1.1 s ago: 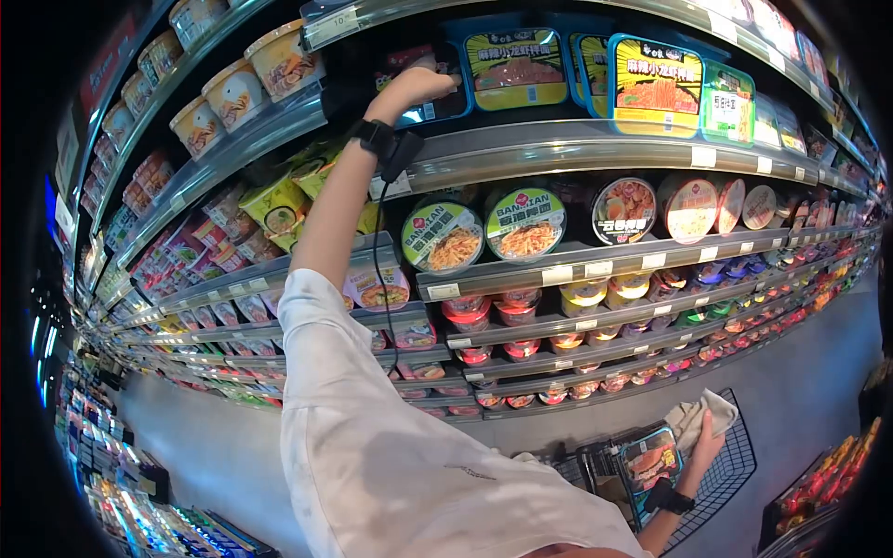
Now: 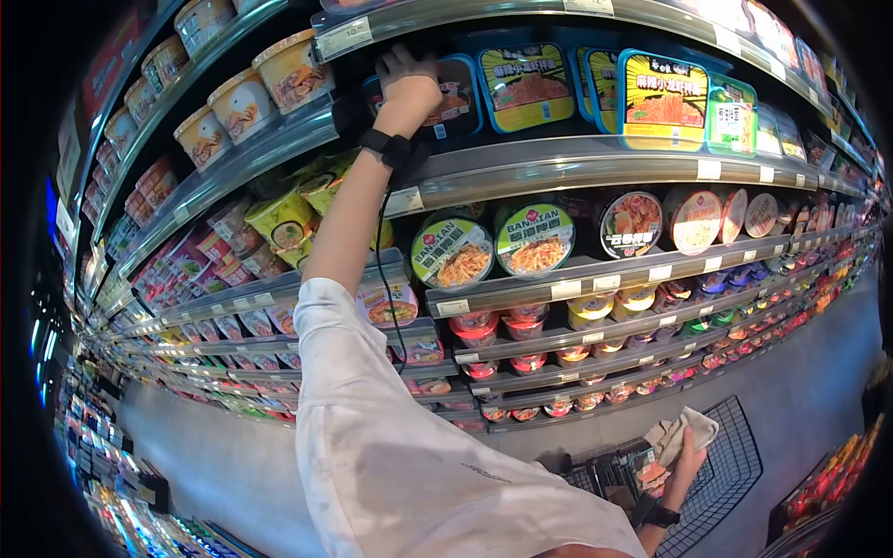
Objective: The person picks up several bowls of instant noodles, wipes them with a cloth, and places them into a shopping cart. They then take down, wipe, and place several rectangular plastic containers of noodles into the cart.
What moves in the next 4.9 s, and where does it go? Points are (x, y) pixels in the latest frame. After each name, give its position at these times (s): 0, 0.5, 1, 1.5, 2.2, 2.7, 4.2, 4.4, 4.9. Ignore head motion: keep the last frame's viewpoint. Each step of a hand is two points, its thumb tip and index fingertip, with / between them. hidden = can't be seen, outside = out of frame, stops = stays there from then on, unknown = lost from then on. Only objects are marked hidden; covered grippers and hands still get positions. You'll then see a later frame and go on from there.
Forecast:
blue rectangular noodle container with dark lid: (430, 98) (443, 108) (633, 367) (579, 377) (495, 355) (526, 411) (528, 432) (517, 449) (485, 408)
beige cleaning cloth: (684, 432) (679, 432) (705, 386) (619, 380) (616, 399) (614, 411) (593, 465) (591, 494) (490, 452)
left hand: (435, 90)/(424, 57) (462, 121)/(449, 69) (619, 392)/(643, 322) (580, 404)/(585, 351) (488, 363)/(476, 321) (506, 411)/(514, 374) (519, 466)/(515, 407) (497, 498)/(513, 438) (474, 424)/(489, 405)
right hand: (690, 429)/(692, 422) (687, 429)/(690, 425) (710, 405)/(722, 390) (613, 405)/(611, 379) (561, 373)/(547, 370) (616, 418)/(598, 405) (582, 484)/(592, 467) (595, 485)/(593, 476) (477, 468)/(487, 436)

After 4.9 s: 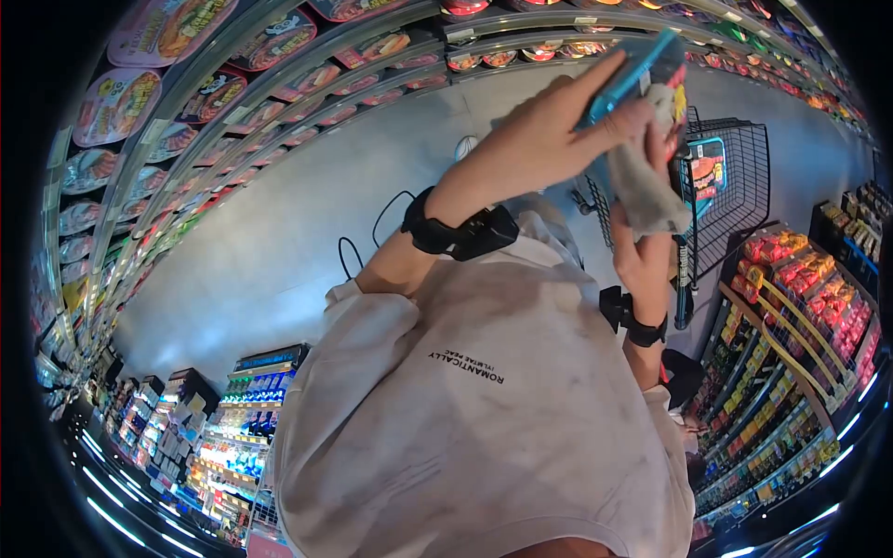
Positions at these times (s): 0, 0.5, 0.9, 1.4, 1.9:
blue rectangular noodle container with dark lid: (639, 86) (649, 125) (631, 107) (671, 171) (722, 185)
beige cleaning cloth: (645, 174) (694, 182) (722, 188) (740, 213) (755, 239)
left hand: (641, 128)/(622, 74) (632, 182)/(606, 59) (606, 146)/(563, 64) (660, 212)/(641, 43) (724, 167)/(710, 110)
right hand: (617, 203)/(633, 140) (700, 182)/(672, 146) (680, 197)/(688, 164) (679, 196)/(642, 160) (741, 239)/(729, 202)

